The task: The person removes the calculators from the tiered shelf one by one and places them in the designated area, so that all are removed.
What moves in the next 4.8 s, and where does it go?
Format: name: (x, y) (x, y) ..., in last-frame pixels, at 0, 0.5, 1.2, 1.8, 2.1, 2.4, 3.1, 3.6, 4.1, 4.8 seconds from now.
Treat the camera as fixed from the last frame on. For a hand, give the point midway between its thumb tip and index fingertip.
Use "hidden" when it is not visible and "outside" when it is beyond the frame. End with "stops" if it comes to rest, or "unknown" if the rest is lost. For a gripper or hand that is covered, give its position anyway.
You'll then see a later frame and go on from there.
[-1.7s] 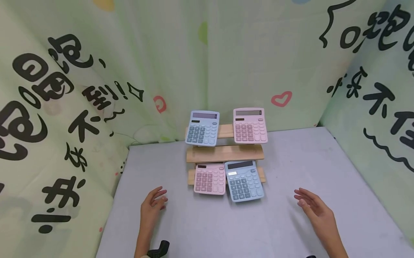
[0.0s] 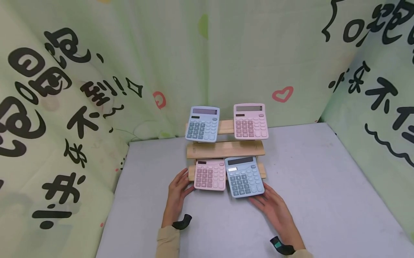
right hand: (267, 183) (266, 183) (265, 185) (267, 186) (270, 186) (272, 187) (269, 187) (266, 185) (266, 184) (281, 175)

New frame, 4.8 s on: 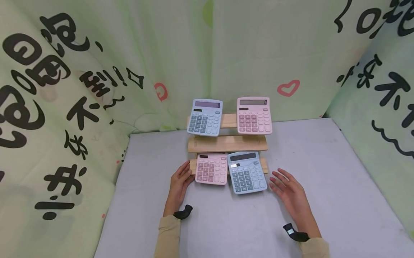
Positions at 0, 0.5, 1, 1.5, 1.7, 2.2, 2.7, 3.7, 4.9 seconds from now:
pink calculator: (254, 115) (254, 115) (254, 115) (254, 115) (254, 115) (255, 115) (255, 116) (258, 119) (268, 122)
right hand: (284, 171) (284, 154) (286, 133) (280, 120) (278, 116) (274, 115) (273, 115) (277, 121) (286, 122)

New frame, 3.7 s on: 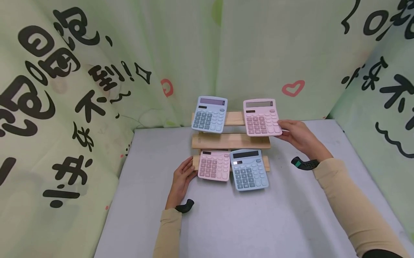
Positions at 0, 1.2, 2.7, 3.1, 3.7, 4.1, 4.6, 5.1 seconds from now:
pink calculator: (262, 118) (272, 121) (292, 130) (289, 134) (290, 141) (289, 142) stops
right hand: (280, 121) (290, 122) (308, 132) (305, 136) (308, 142) (307, 143) stops

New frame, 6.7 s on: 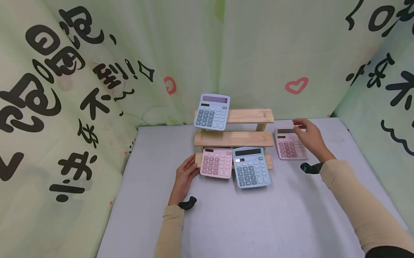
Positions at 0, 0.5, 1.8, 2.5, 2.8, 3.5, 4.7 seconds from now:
blue calculator: (213, 112) (213, 112) (212, 112) (215, 111) (216, 111) (222, 105) (241, 108)
right hand: (297, 123) (276, 108) (232, 104) (233, 101) (234, 100) (240, 95) (260, 95)

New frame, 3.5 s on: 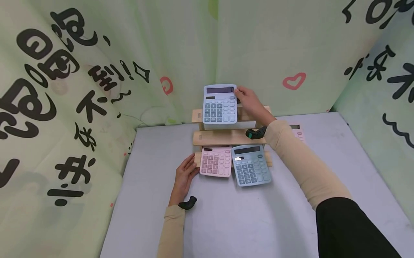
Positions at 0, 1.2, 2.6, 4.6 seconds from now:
blue calculator: (220, 104) (239, 106) (282, 110) hidden
right hand: (238, 93) (258, 92) (298, 96) unknown

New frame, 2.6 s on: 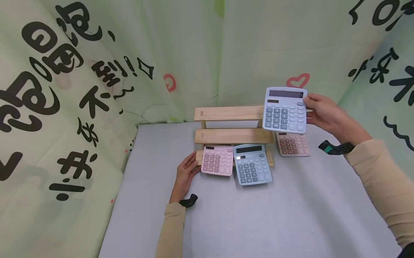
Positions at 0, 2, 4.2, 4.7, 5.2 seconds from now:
blue calculator: (285, 110) hidden hidden (329, 139) (328, 139)

